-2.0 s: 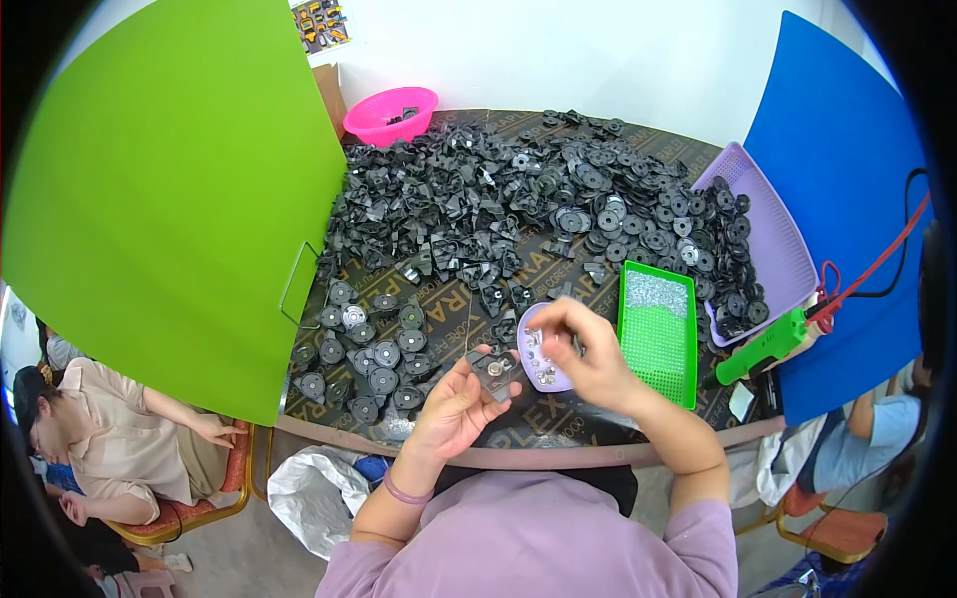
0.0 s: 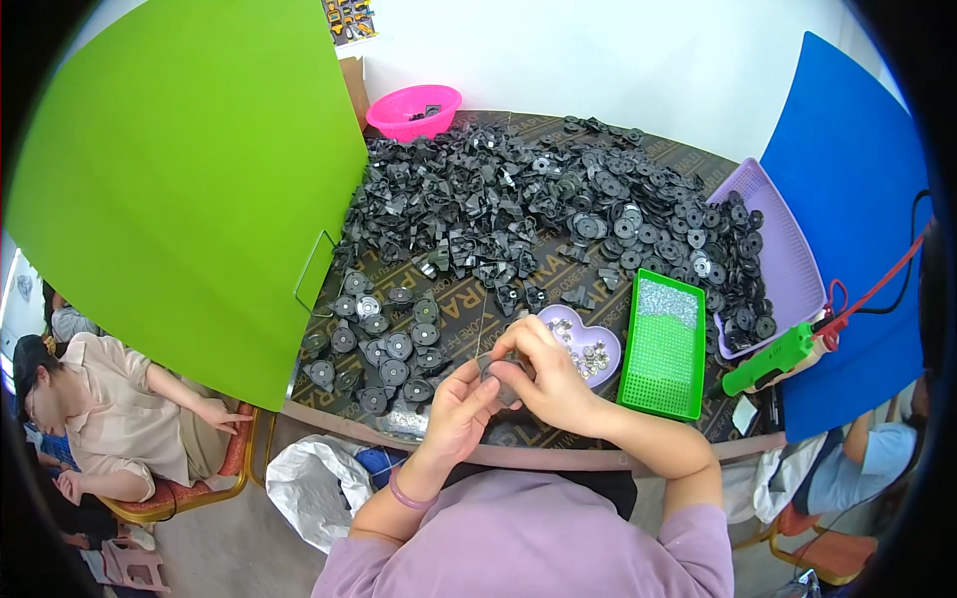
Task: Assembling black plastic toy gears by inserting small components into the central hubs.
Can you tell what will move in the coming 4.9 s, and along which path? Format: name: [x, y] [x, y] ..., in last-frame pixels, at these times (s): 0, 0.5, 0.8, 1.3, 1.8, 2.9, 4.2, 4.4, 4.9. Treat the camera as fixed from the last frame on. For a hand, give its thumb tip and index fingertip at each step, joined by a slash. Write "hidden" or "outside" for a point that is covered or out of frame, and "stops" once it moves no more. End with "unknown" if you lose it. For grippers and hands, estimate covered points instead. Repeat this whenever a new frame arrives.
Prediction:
left hand: [487, 379]/[502, 350] [483, 377]/[488, 345] [477, 377]/[489, 347] [479, 378]/[490, 351] [483, 380]/[492, 352] [493, 384]/[478, 356] [465, 386]/[460, 366] [424, 366]/[421, 348] [391, 357]/[388, 347]
right hand: [500, 366]/[504, 347] [523, 397]/[503, 375] [531, 389]/[513, 375] [536, 388]/[526, 379] [541, 391]/[534, 382] [509, 381]/[507, 362] [501, 415]/[490, 400] [504, 364]/[497, 349] [456, 337]/[455, 327]

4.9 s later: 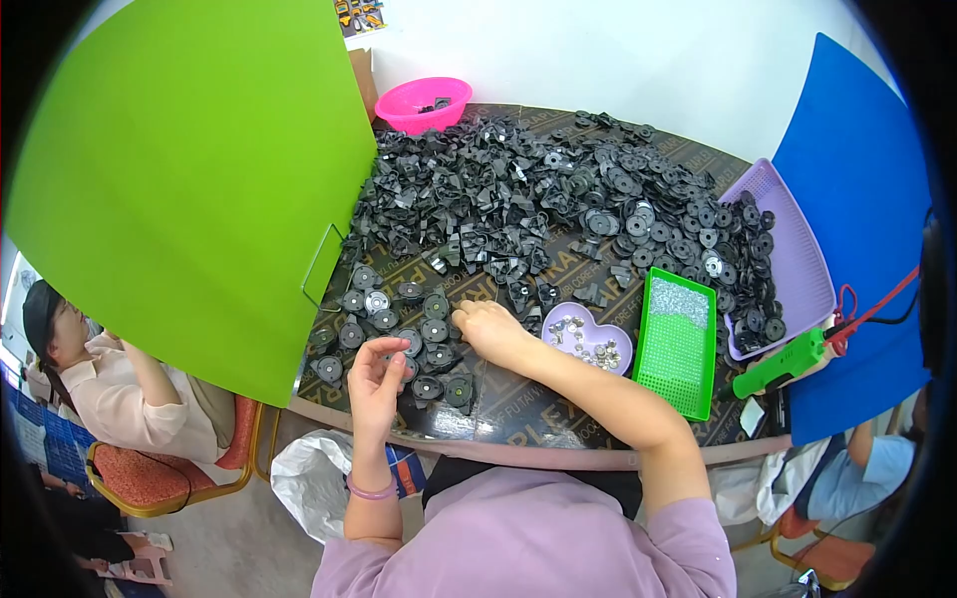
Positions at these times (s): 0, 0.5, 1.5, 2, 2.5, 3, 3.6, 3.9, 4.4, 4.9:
black plastic base piece: hidden [510, 355] [505, 351] [506, 352] [507, 350] [542, 357] [552, 359] [551, 366] [543, 365] [541, 363]
left hand: [401, 354]/[397, 343] [512, 371]/[507, 342] [509, 368]/[508, 338] [518, 370]/[505, 331] [518, 372]/[503, 328] [558, 378]/[539, 314] [562, 380]/[539, 313] [556, 385]/[547, 330] [548, 385]/[548, 337] [542, 380]/[541, 334]
right hand: [466, 333]/[465, 323] [580, 303]/[577, 295] [571, 333]/[569, 328] [572, 335]/[568, 328] [572, 338]/[573, 325] [563, 364]/[563, 350] [571, 344]/[569, 328] [627, 277]/[621, 260] [642, 251]/[642, 248] [603, 239]/[597, 234]

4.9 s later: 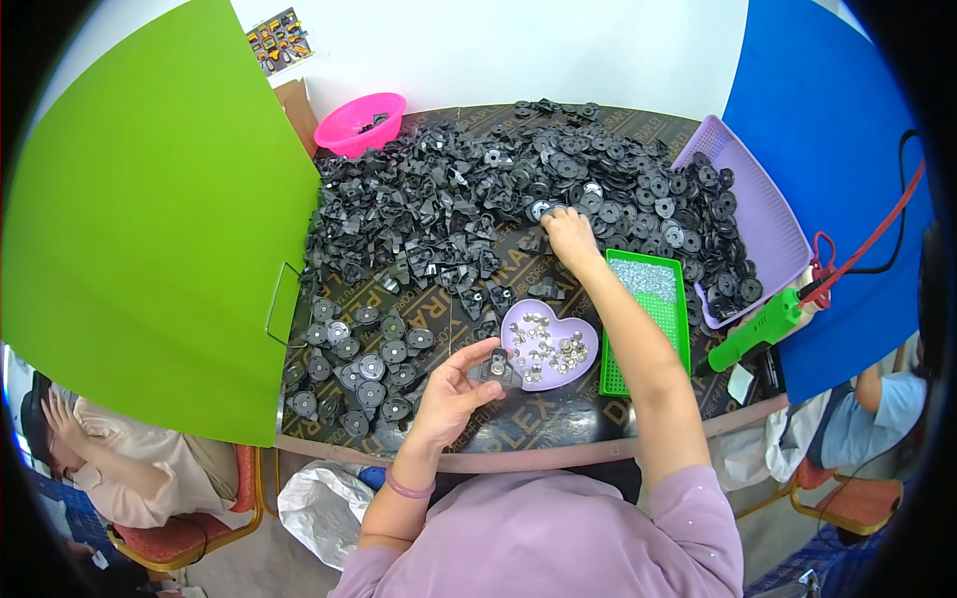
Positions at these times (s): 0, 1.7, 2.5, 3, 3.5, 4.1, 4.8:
black plastic base piece: hidden hidden hidden [448, 383] [465, 373] [459, 370] [503, 373]
left hand: [501, 386]/[494, 339] [440, 423]/[434, 400] [432, 428]/[426, 406] [468, 391]/[457, 358] [458, 371]/[466, 359] [449, 374]/[460, 343] [477, 377]/[507, 344]
right hand: [552, 228]/[546, 224] [490, 376]/[484, 363] [513, 270]/[512, 258] [539, 256]/[532, 243] [561, 308]/[556, 298] [533, 331]/[531, 327] [519, 384]/[515, 366]

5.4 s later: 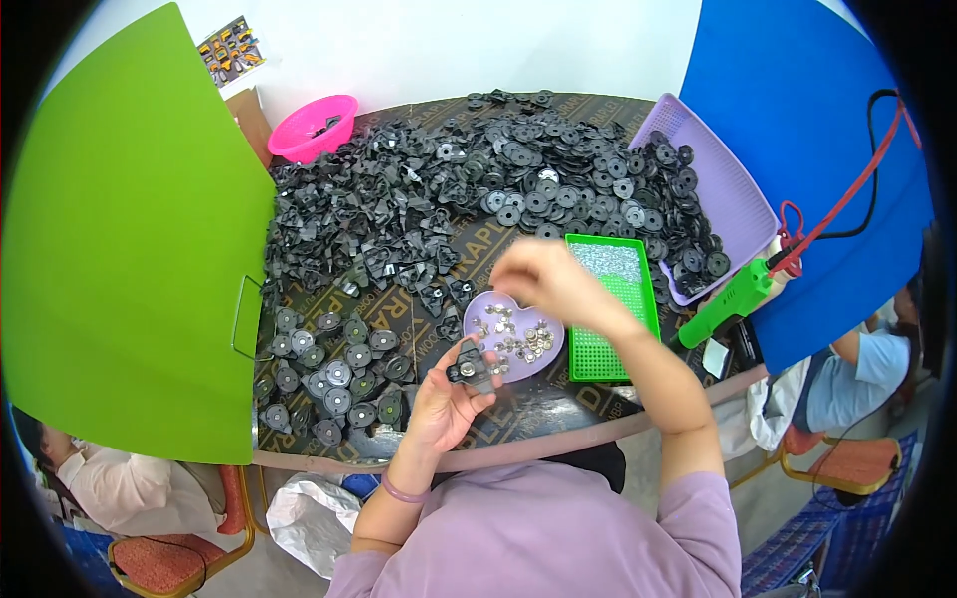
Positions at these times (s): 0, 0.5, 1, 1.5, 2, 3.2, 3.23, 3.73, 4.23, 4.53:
black plastic base piece: [471, 368] [455, 369] [472, 357] [472, 366] [466, 391] hidden hidden hidden hidden hidden
black round plastic disc: hidden hidden [503, 304] [474, 363] [468, 387] hidden hidden hidden hidden hidden
black plastic base piece: hidden hidden hidden hidden hidden hidden hidden hidden [315, 269] [458, 346]
left hand: [426, 370]/[469, 338] [411, 363]/[443, 346] [432, 361]/[456, 339] [444, 374]/[464, 339] [455, 387]/[460, 360] [310, 296]/[302, 281] [309, 297]/[301, 282] [319, 267]/[306, 252] [294, 257]/[300, 253] [424, 340]/[449, 321]
right hand: [505, 294]/[502, 281] [552, 229]/[555, 229] [513, 327]/[518, 318] [500, 396]/[495, 380] [496, 419]/[484, 403] [510, 423]/[486, 410] [512, 423]/[488, 411] [546, 342]/[538, 332] [510, 328]/[507, 325] [509, 324]/[507, 318]

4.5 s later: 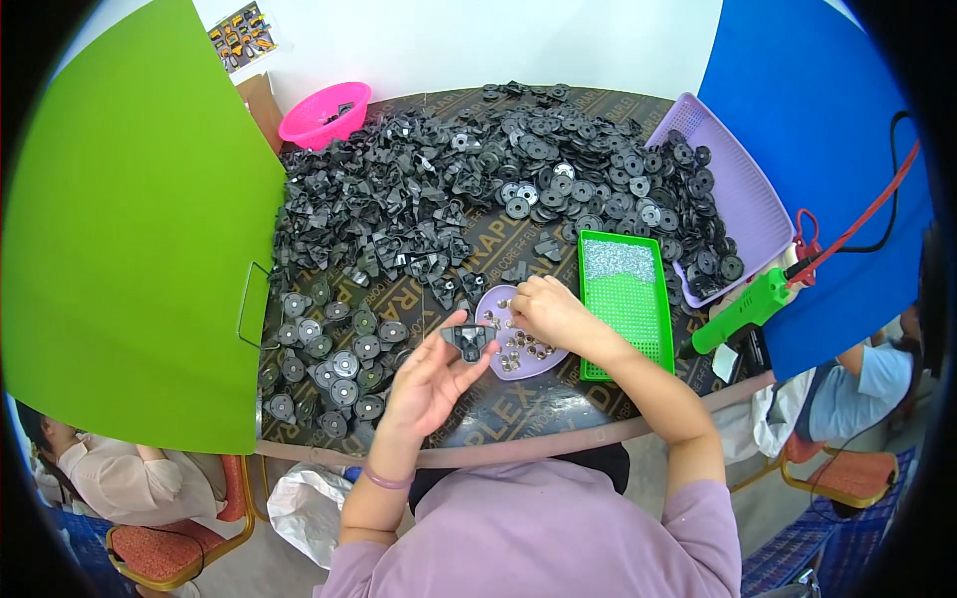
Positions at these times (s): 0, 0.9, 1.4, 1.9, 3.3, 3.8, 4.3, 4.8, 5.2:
black plastic base piece: [470, 341] [489, 348] [496, 353] [445, 363] [490, 355] [494, 367] [501, 373] [500, 382] hidden
small silver metal nut: hidden [495, 351] [495, 356] [443, 366] [489, 358] hidden hidden hidden hidden
black round plastic disc: hidden hidden hidden hidden [505, 319] [502, 367] [506, 374] [502, 381] hidden
left hand: [436, 334]/[461, 315] [465, 343]/[487, 323] [463, 348]/[488, 328] [415, 363]/[430, 335] [458, 353]/[477, 328] [471, 364]/[495, 338] [478, 367]/[504, 347] [485, 375]/[504, 353] [438, 404]/[437, 373]
right hand: [520, 320]/[519, 313] [518, 366]/[507, 350] [529, 324]/[521, 311] [565, 204]/[563, 199] [536, 334]/[535, 326] [536, 389]/[529, 376] [537, 395]/[539, 384] [534, 402]/[526, 390] [502, 420]/[492, 407]

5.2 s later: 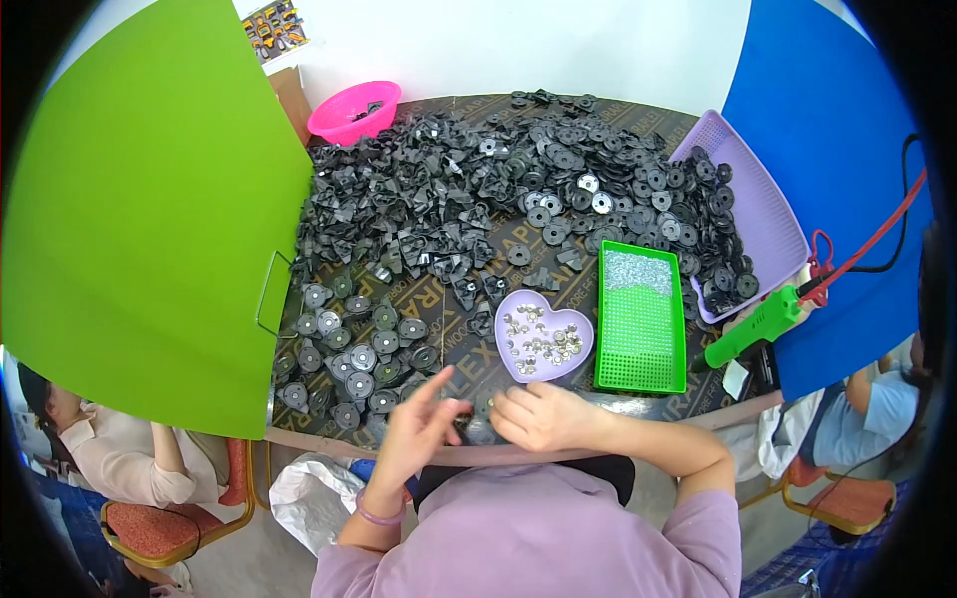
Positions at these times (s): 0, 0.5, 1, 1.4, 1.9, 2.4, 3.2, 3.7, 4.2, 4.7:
black plastic base piece: hidden hidden hidden hidden [356, 211] [420, 316] [488, 352] [519, 358] stops
small silver metal nut: hidden hidden hidden hidden hidden hidden [534, 311] [543, 327] [550, 318] [553, 313]
left hand: [451, 402]/[452, 373] [407, 399]/[404, 384] [390, 267]/[385, 245] [404, 258]/[390, 237] [370, 215]/[354, 203] [392, 311]/[413, 280] [465, 347]/[474, 321] [496, 351]/[508, 329] stops
right hand: [513, 422]/[504, 409] [417, 304]/[419, 300] [488, 267]/[485, 262] [555, 321]/[547, 314] [534, 305]/[530, 303] [523, 298]/[519, 289] [539, 316]/[534, 313] [550, 335]/[538, 322] [550, 329]/[548, 313] [552, 320]/[549, 311]

